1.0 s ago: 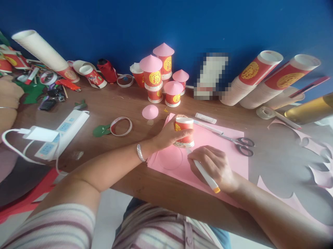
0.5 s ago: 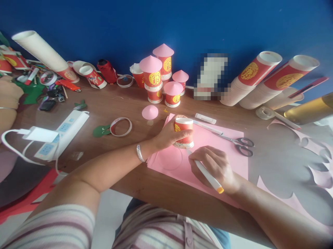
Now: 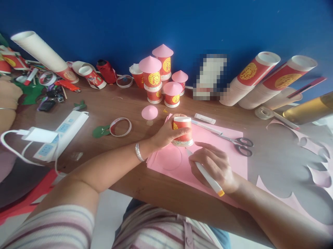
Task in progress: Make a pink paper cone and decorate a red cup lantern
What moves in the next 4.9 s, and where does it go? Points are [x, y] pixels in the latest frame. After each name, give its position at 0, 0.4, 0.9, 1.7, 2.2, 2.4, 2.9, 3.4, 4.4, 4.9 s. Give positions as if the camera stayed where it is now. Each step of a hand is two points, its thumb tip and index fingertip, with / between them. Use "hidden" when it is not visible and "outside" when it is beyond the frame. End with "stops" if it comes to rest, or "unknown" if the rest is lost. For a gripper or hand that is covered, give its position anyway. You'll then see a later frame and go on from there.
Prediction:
left hand: [190, 130]/[186, 119] [189, 127]/[190, 118] [188, 124]/[190, 117] [192, 130]/[190, 123] [189, 128]/[189, 121] [188, 128]/[188, 116] [190, 127]/[192, 122] [188, 126]/[191, 122] [191, 131]/[189, 118] [191, 128]/[192, 121]

